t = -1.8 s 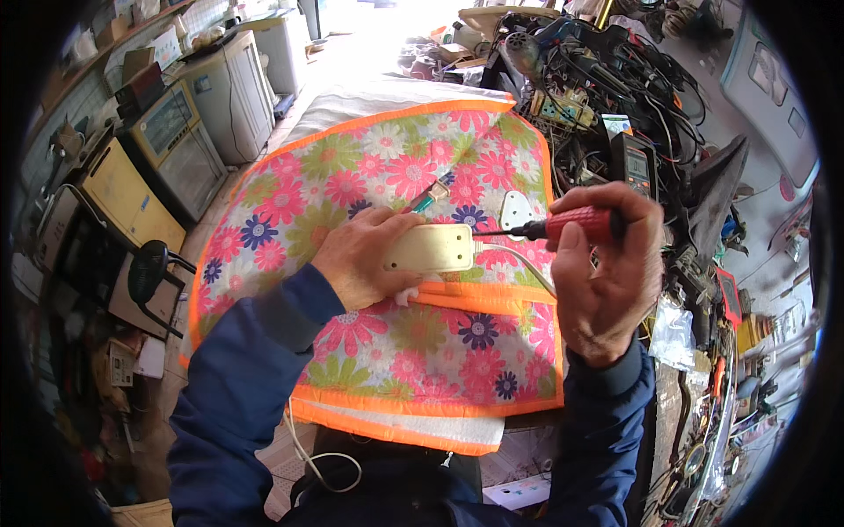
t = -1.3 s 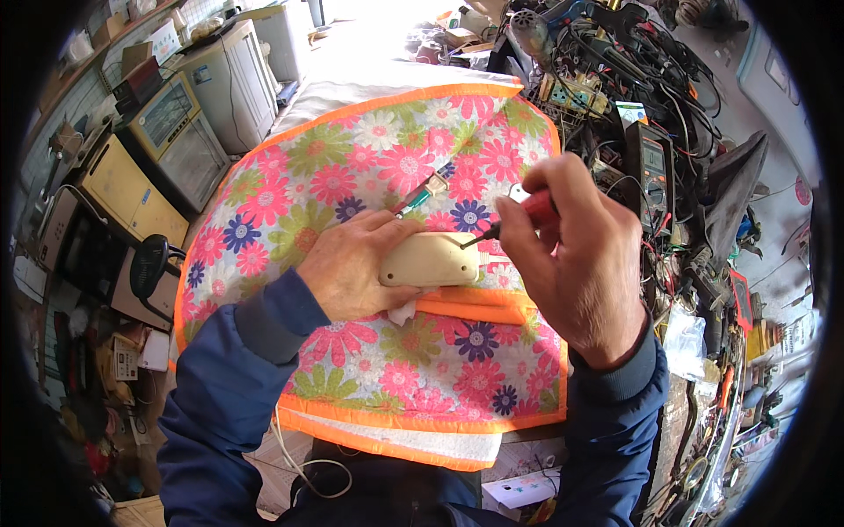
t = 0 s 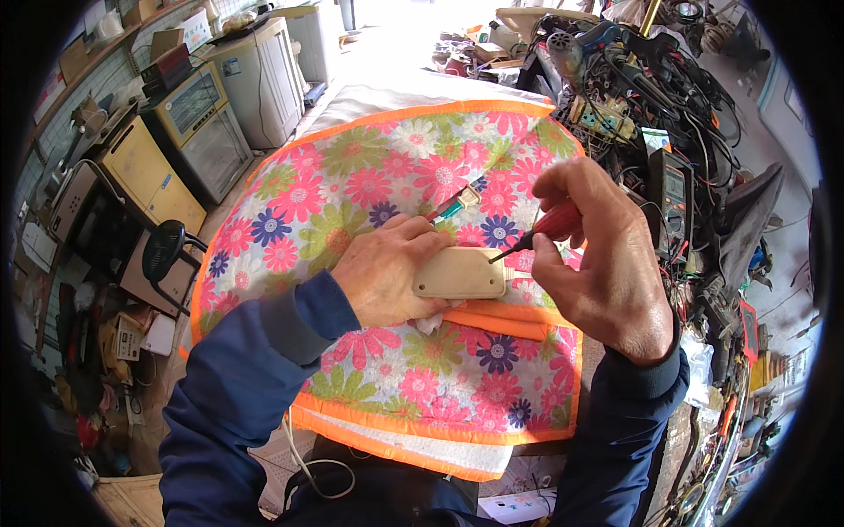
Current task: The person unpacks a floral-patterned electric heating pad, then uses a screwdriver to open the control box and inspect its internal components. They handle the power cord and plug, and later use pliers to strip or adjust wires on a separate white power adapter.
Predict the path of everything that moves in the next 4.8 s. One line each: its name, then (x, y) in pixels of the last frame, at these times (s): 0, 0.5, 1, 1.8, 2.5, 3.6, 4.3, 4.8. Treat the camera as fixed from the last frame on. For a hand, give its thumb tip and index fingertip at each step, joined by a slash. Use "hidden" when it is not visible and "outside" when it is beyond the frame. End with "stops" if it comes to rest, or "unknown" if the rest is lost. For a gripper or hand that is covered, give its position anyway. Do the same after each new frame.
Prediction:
red-handled screwdriver: (538, 231) (541, 233) (542, 233) (547, 250) (546, 247) (545, 245) (549, 247) (559, 247)
right hand: (544, 219)/(560, 200) (536, 215)/(563, 202) (556, 219)/(563, 194) (552, 220)/(573, 218) (552, 239)/(564, 222) (544, 231)/(566, 215) (548, 233)/(566, 207) (563, 223)/(582, 203)

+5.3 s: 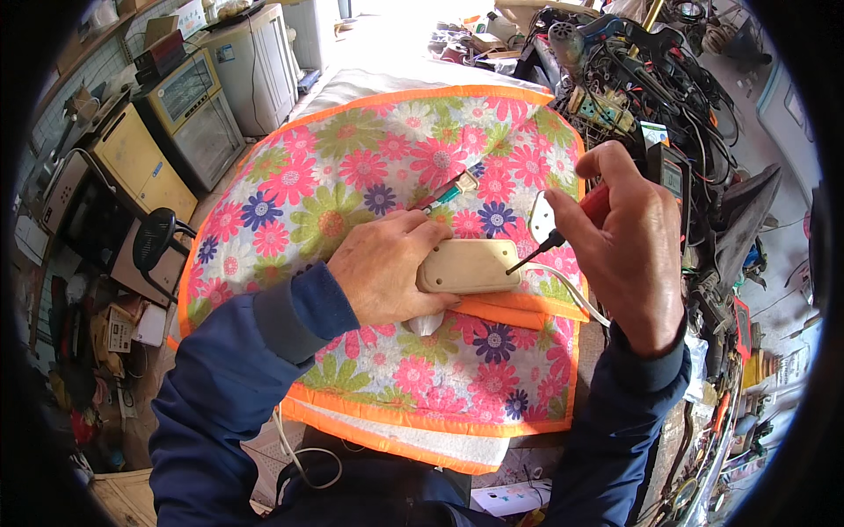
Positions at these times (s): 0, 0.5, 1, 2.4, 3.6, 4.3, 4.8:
red-handled screwdriver: (561, 233) (572, 230) (501, 253) hidden (503, 271) (497, 256) (517, 225)
left hand: (444, 300)/(447, 236) (440, 299)/(445, 241) (449, 303)/(444, 250) (447, 298)/(465, 263) (453, 302)/(443, 250) (453, 300)/(437, 254) (449, 303)/(447, 253)
right hand: (564, 210)/(581, 181) (583, 223)/(586, 182) (496, 249)/(509, 204) (457, 277)/(486, 231) (509, 258)/(509, 217) (503, 264)/(499, 217) (530, 223)/(536, 174)

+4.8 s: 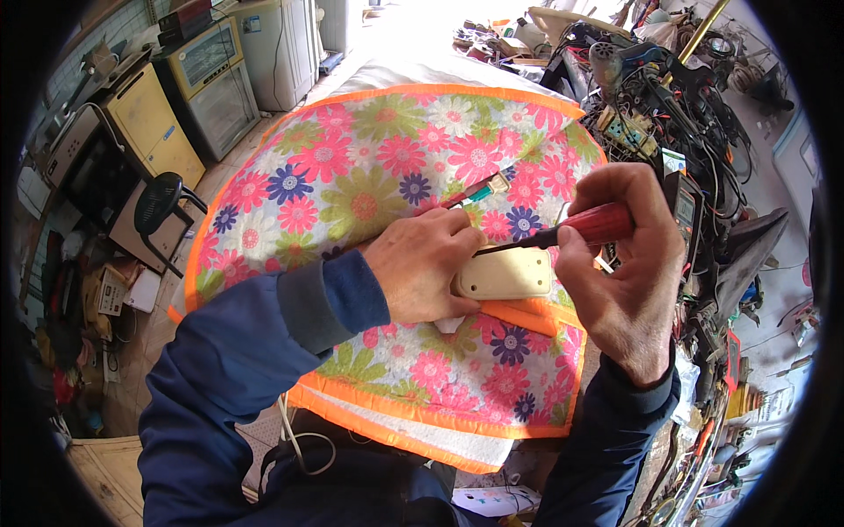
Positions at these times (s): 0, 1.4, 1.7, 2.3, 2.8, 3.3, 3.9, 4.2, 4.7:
red-handled screwdriver: (559, 233) (538, 223) (542, 237) (528, 235) (548, 217) (534, 219) (549, 214) (586, 209) (568, 233)
cream control box housing: (504, 278) (502, 284) (503, 291) (492, 287) (496, 284) (485, 285) (501, 283) (505, 282) (494, 265)
left hand: (468, 301)/(473, 252) (480, 310)/(473, 260) (484, 311)/(479, 260) (480, 309)/(479, 259) (478, 312)/(476, 258) (476, 307)/(477, 254) (476, 305)/(479, 252) (470, 307)/(478, 250) (458, 287)/(471, 230)
right hand: (570, 233)/(584, 187) (524, 219)/(545, 197) (511, 234)/(545, 208) (509, 225)/(543, 200) (533, 214)/(555, 182) (537, 212)/(553, 173) (546, 202)/(561, 165) (592, 189)/(605, 162) (557, 249)/(571, 227)

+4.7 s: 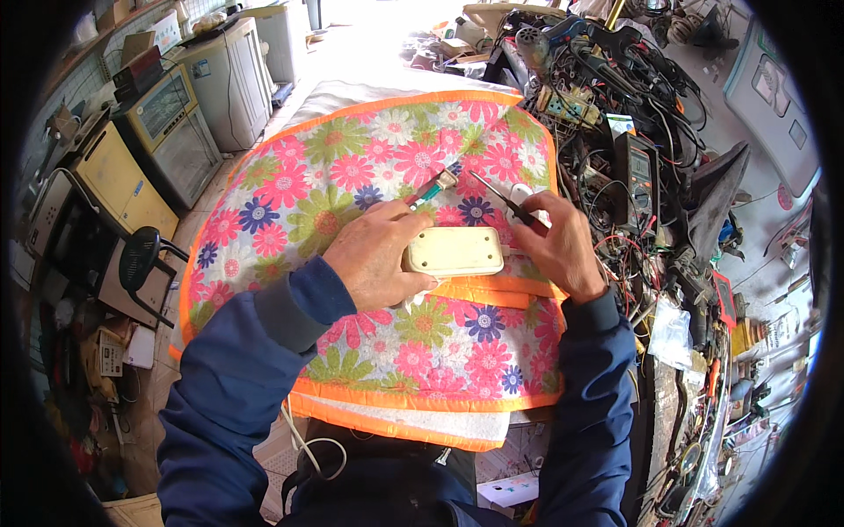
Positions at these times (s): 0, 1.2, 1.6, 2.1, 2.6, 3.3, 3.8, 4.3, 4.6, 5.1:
red-handled screwdriver: (520, 212) (509, 240) stops
cream control box cover: (454, 250) (436, 203) (414, 193) (424, 193) stops
cream control box housing: (454, 256) (458, 259) (458, 259) (466, 259) (483, 261) (482, 262) (487, 261) (493, 266) (495, 292) (495, 292)
small circuit board: hidden (452, 258) (452, 258) (452, 258) (448, 259) (449, 259) (448, 258) (441, 250) (445, 238) (443, 238)
white power cord with plug: (514, 252) (593, 255) (596, 258) (600, 260) (600, 261) (602, 263) (604, 266) (615, 281) stops
left hand: (425, 282)/(426, 228) (420, 237)/(402, 195) (390, 224)/(376, 176) (433, 265)/(442, 226) (438, 280)/(450, 236) (437, 279)/(452, 235) (438, 283)/(446, 235) (434, 266)/(446, 231) (430, 241)/(441, 219) (433, 235)/(441, 220)
right hand: (512, 229)/(522, 206) (485, 287)/(494, 217) (506, 284)/(512, 228) (525, 272)/(516, 238) (527, 264)/(518, 238) (524, 262)/(516, 238) (513, 266)/(507, 245) (512, 247)/(509, 234) (506, 242)/(507, 234) (501, 243)/(505, 238)

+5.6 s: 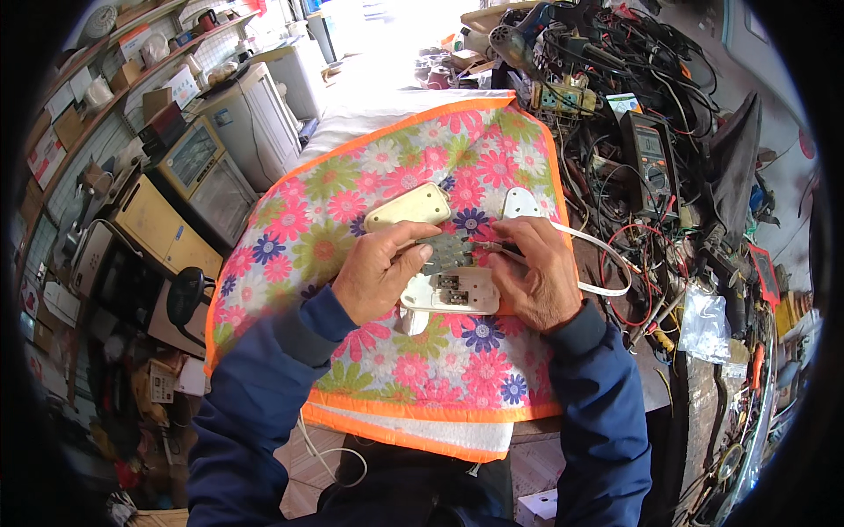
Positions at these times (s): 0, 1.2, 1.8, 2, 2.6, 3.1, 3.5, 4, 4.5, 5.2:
small circuit board: (446, 250) (461, 271) (462, 274) (452, 279) (454, 266) (430, 271) (435, 275) (432, 274) (446, 270) (453, 270)
pair of multimeter test probes: hidden hidden hidden hidden hidden (659, 313) (659, 313) (654, 316) (645, 321) (633, 328)
left hand: (428, 251)/(435, 234) (455, 288)/(459, 256) (461, 296)/(460, 259) (462, 295)/(455, 263) (429, 249)/(435, 260) (415, 257)/(422, 255) (415, 262)/(422, 258) (412, 259)/(420, 255) (426, 261)/(434, 257) (432, 260)/(441, 253)
right hand: (490, 261)/(498, 232) (479, 256)/(485, 243) (480, 252)/(486, 252) (474, 255)/(479, 254) (493, 248)/(490, 235) (550, 238)/(554, 233) (727, 269)/(727, 269) (669, 293)/(683, 301) (659, 298)/(673, 306) (643, 298)/(660, 304)

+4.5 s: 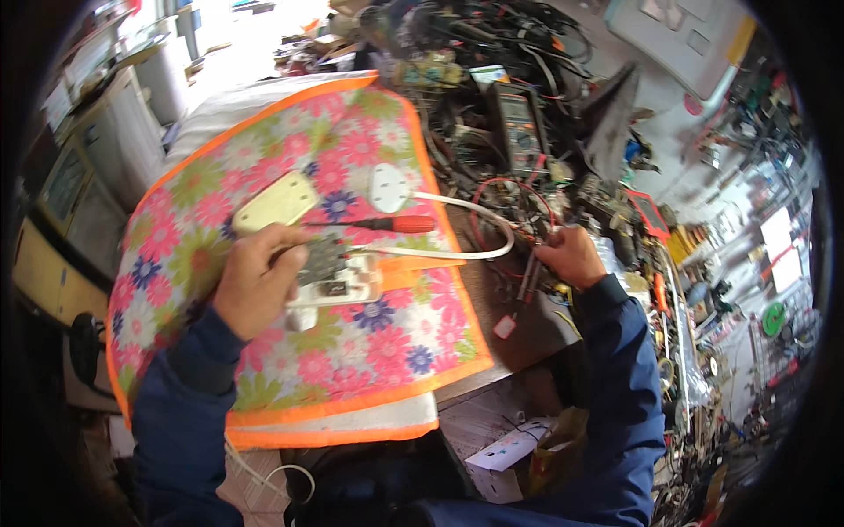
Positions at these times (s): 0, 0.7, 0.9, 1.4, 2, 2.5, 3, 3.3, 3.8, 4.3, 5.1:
pair of multimeter test probes: (533, 271) (523, 279) (526, 277) (517, 268) (506, 315) (463, 255) (386, 235) (385, 237) (386, 240) (397, 238) (388, 237)
left hand: (301, 252)/(308, 247) (308, 250)/(315, 242) (307, 249)/(314, 240) (307, 248)/(315, 242) (316, 253)/(320, 247) (311, 252)/(314, 255) (304, 262)/(311, 263) (314, 269)/(320, 263) (317, 273)/(321, 264) (312, 275)/(313, 270) (312, 269)/(318, 263)
right hand: (542, 248)/(557, 253) (525, 251)/(543, 254) (528, 249)/(544, 251) (544, 225)/(547, 228) (488, 310)/(490, 307) (467, 235)/(458, 242) (374, 231)/(361, 230) (369, 232)/(356, 234) (363, 237)/(354, 238) (355, 244)/(349, 246) (368, 232)/(357, 238)

